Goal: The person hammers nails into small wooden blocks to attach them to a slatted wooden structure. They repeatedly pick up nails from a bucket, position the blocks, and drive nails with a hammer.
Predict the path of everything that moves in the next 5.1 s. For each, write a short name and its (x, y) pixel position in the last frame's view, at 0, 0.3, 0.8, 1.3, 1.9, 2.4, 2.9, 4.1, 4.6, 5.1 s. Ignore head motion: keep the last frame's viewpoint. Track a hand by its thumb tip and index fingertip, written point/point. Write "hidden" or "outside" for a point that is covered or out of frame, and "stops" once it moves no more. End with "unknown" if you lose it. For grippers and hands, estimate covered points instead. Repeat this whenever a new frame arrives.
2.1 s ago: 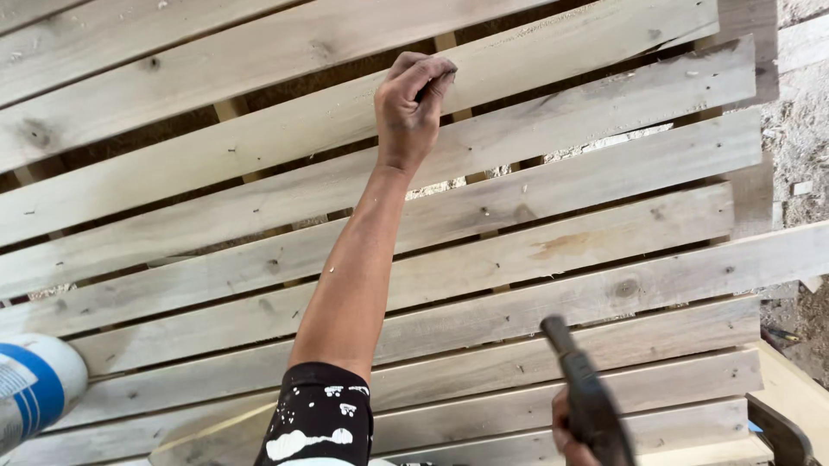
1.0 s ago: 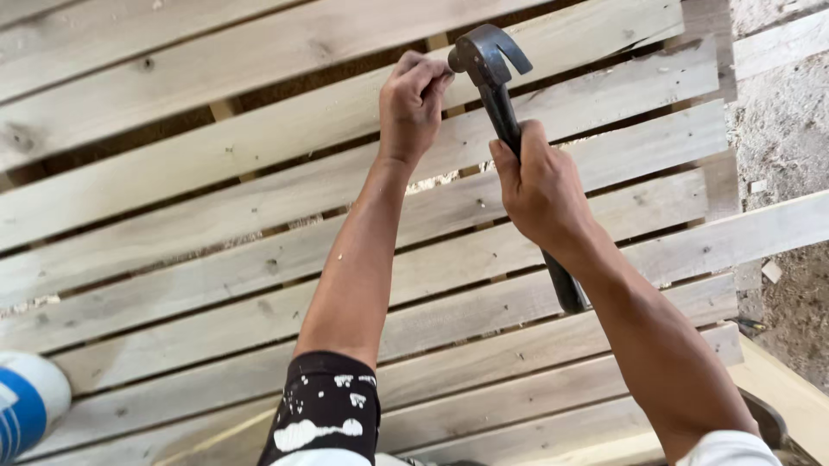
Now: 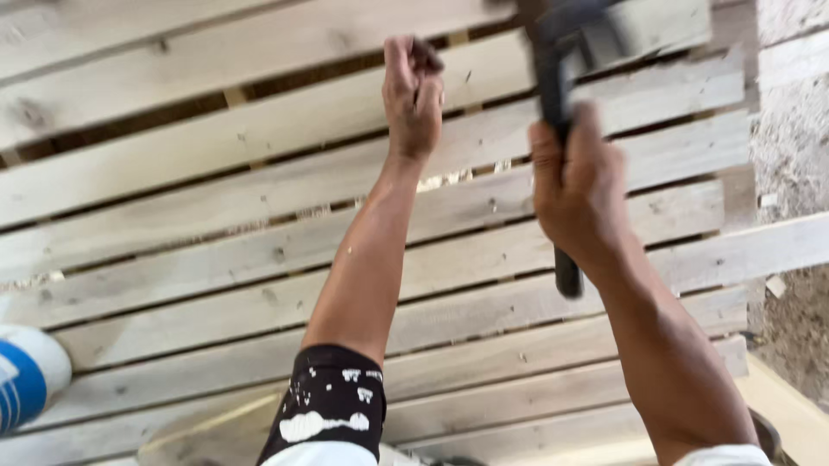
black claw hammer: (554, 91) (511, 123) (538, 110) (584, 366) (464, 379) (380, 429) (354, 463) outside outside outside
left hand: (424, 84)/(425, 56) (424, 91)/(425, 70) (421, 80)/(425, 63) (439, 73)/(429, 50) outside outside outside outside outside outside
right hand: (535, 131)/(551, 139) (499, 146)/(521, 157) (520, 140)/(536, 147) (549, 371)/(557, 367) (475, 402)/(484, 391) (391, 455)/(386, 452) outside outside outside outside

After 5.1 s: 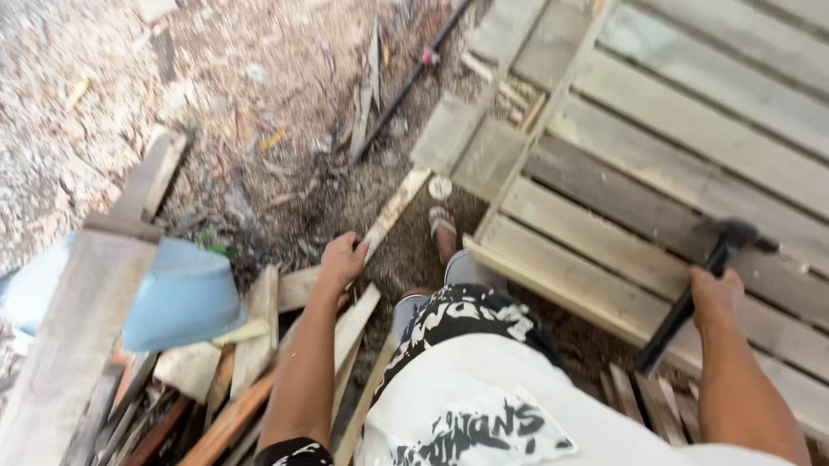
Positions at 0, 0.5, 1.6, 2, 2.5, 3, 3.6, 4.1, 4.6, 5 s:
black claw hammer: (709, 272) (613, 221) (512, 100) (510, 101) (512, 96) (513, 93) (514, 65) outside outside outside
left hand: (367, 242)/(359, 244) (303, 143)/(295, 144) outside outside outside outside outside outside outside outside
right hand: (693, 263)/(709, 267) (591, 218)/(601, 223) (504, 79)/(516, 108) (505, 79)/(508, 105) (505, 77)/(502, 99) (505, 73)/(506, 96) (514, 46)/(505, 65) outside outside outside

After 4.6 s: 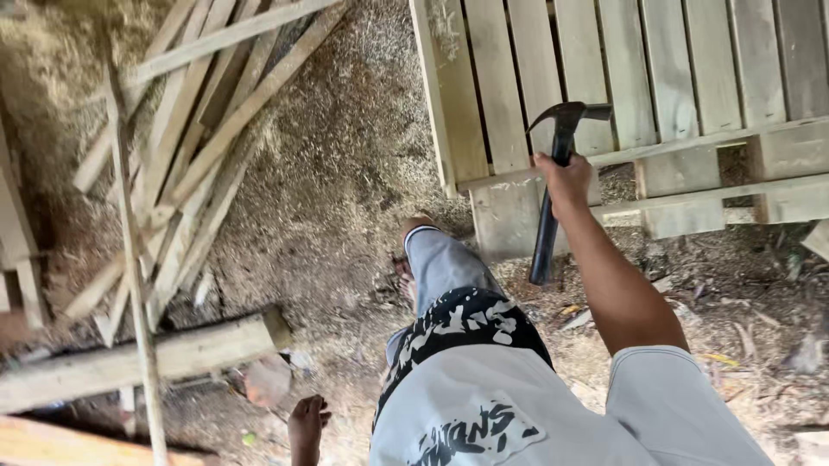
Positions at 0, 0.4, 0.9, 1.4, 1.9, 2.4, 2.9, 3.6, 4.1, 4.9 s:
black claw hammer: (561, 153) (535, 150) (508, 141) (512, 101) (510, 100) hidden hidden outside outside outside
left hand: (320, 386)/(326, 390) (289, 290)/(294, 298) (233, 148)/(239, 160) (243, 51)/(241, 64) outside outside outside outside unknown
right hand: (539, 158)/(550, 169) (514, 156)/(526, 166) (490, 148)/(505, 160) (496, 97)/(497, 116) (490, 89)/(504, 120) unknown

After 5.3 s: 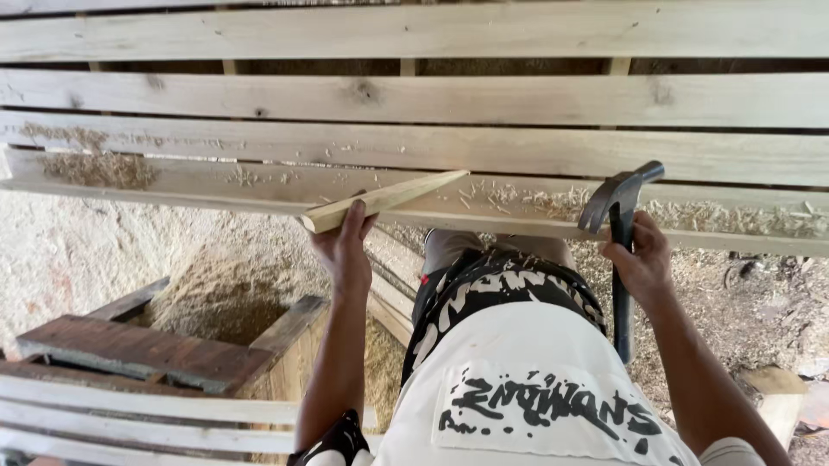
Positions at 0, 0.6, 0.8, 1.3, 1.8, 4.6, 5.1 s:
black claw hammer: (620, 227) (533, 228) (543, 226) (551, 228) (612, 233) (613, 377) (689, 355)
tapered wooden wedge block: (378, 201) (371, 172) (375, 183) (383, 186) (431, 184) (442, 185) (442, 185)
left hand: (353, 200)/(338, 196) (361, 171)/(339, 159) (363, 175)/(345, 163) (374, 189)/(340, 163) (434, 207)/(420, 185) unknown
right hand: (606, 245)/(614, 233) (534, 247)/(546, 246) (539, 246)/(548, 243) (550, 254)/(556, 238) (620, 260)/(624, 247) (587, 363)/(577, 370) (667, 332)/(657, 338)

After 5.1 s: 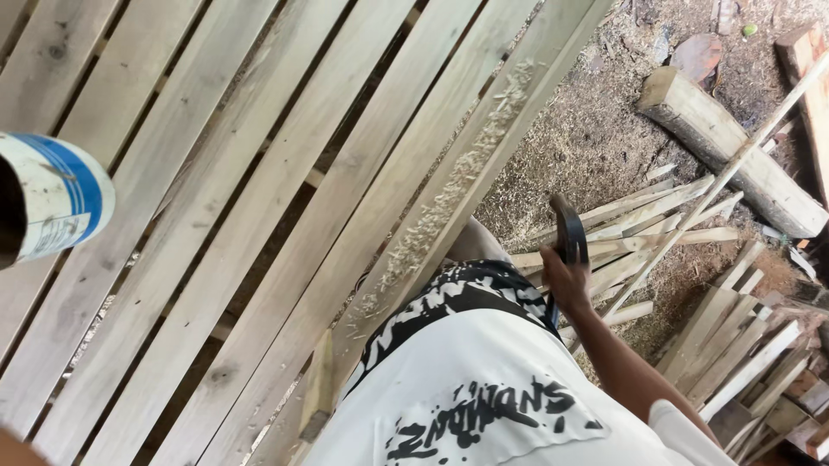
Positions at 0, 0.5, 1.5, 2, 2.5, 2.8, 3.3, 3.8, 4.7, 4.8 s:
black claw hammer: (569, 246) (573, 105) (624, 56) (603, 28) (600, 26) (562, 46) (543, 48) (528, 48) (500, 178) (493, 186)
right hand: (543, 250)/(544, 258) (561, 127)/(563, 130) (614, 69)/(602, 68) (613, 46)/(591, 43) (607, 46)/(591, 30) (571, 65)/(567, 45) (558, 64)/(560, 51) (552, 69)/(556, 57) (523, 188)/(517, 176) (516, 193)/(511, 179)

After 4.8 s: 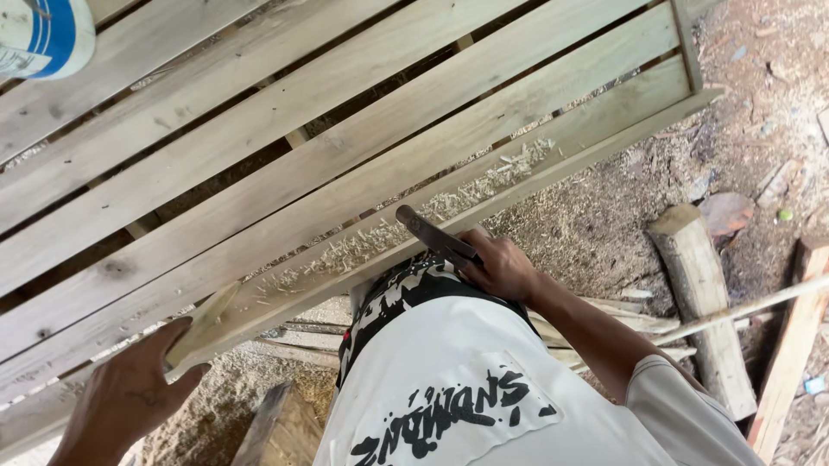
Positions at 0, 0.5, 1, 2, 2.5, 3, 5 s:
black claw hammer: (444, 242) (460, 229) (544, 189) (539, 140) (544, 137) (551, 149) (420, 201)
tapered wooden wedge block: (198, 324) (207, 304) (211, 310) (209, 309) (212, 312) (212, 314) (205, 317)
left hand: (209, 372)/(193, 326) (205, 327)/(205, 306) (210, 326)/(206, 308) (207, 332)/(203, 313) (213, 333)/(207, 311) (215, 328)/(207, 303) unknown
right hand: (460, 261)/(463, 245) (464, 261)/(471, 250) (530, 217)/(539, 198) (540, 174)/(549, 174) (545, 170)/(552, 166) (548, 184)/(553, 180) (425, 224)/(432, 222)

